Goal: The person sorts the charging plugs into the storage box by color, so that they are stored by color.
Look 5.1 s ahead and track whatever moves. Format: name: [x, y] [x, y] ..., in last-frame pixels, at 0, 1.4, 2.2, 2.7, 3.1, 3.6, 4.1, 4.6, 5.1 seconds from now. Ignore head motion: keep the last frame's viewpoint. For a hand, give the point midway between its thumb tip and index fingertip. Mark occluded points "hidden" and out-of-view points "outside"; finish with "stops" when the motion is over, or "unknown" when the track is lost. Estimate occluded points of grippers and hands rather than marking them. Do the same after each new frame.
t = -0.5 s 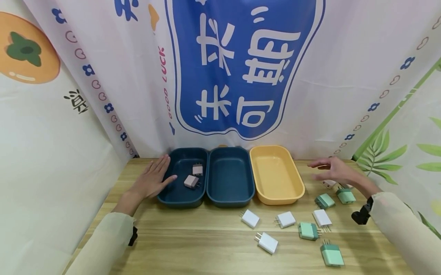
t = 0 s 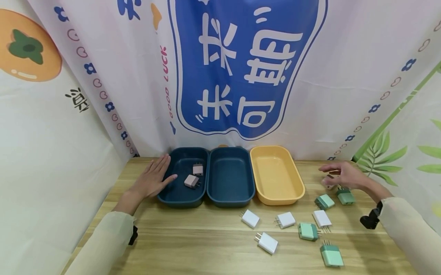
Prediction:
pink charging plug: [329, 183] [327, 183] [325, 184] [323, 184] [324, 182] [323, 175] [317, 170] [308, 165] [295, 164]
right hand: [314, 175] [317, 184] [315, 185] [314, 184] [315, 182] [314, 176] [308, 171] [299, 167] [286, 166]

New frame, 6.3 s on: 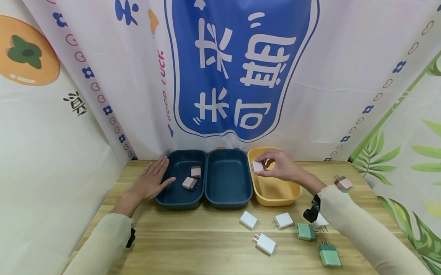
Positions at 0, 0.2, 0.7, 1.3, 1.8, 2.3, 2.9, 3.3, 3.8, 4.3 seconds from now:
pink charging plug: [259, 167] [253, 169] [241, 171] [227, 174] [217, 176] [208, 180] [199, 181] [193, 183] [189, 185] [189, 197]
right hand: [249, 168] [244, 170] [233, 172] [219, 175] [209, 176] [200, 180] [191, 181] [185, 183] [182, 185] [185, 183]

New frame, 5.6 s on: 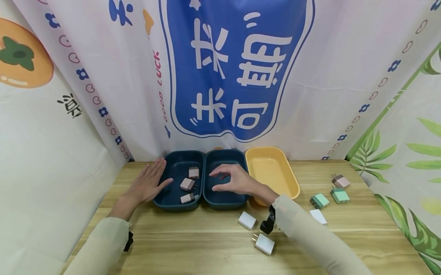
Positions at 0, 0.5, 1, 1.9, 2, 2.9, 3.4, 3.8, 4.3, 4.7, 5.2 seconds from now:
right hand: [205, 183] [218, 182] [230, 180] [256, 178] [258, 177] [279, 172] [293, 173] [304, 174] [316, 176] [323, 177] [327, 180]

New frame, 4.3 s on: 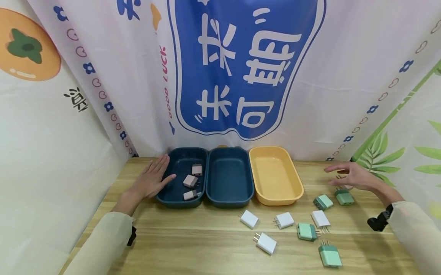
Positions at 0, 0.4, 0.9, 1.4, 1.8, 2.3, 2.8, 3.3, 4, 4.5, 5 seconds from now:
pink charging plug: [343, 182] [343, 182] [343, 182] [343, 182] [346, 184] [346, 185] [344, 184] [343, 182] [337, 175] [329, 171] [319, 169]
right hand: [320, 177] [327, 178] [332, 181] [335, 183] [337, 186] [337, 186] [336, 184] [336, 181] [329, 174] [320, 170] [311, 168]

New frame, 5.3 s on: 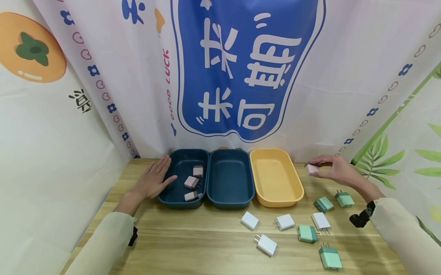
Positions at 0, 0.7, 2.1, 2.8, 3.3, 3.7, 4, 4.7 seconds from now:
pink charging plug: [312, 169] [293, 170] [250, 175] [232, 175] [220, 175] [211, 177] [205, 178] [200, 179]
right hand: [303, 169] [285, 170] [241, 174] [223, 174] [211, 174] [202, 176] [198, 176] [191, 178]

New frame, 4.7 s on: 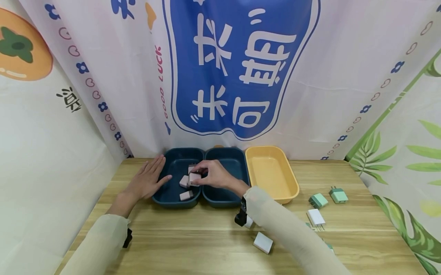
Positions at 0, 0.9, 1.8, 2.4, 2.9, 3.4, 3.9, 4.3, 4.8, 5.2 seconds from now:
pink charging plug: [195, 179] [194, 189] [194, 189] [194, 189] hidden hidden hidden hidden hidden hidden
right hand: [186, 177] [195, 177] [215, 184] [231, 196] [241, 207] [245, 217] [242, 220] [240, 220] stops

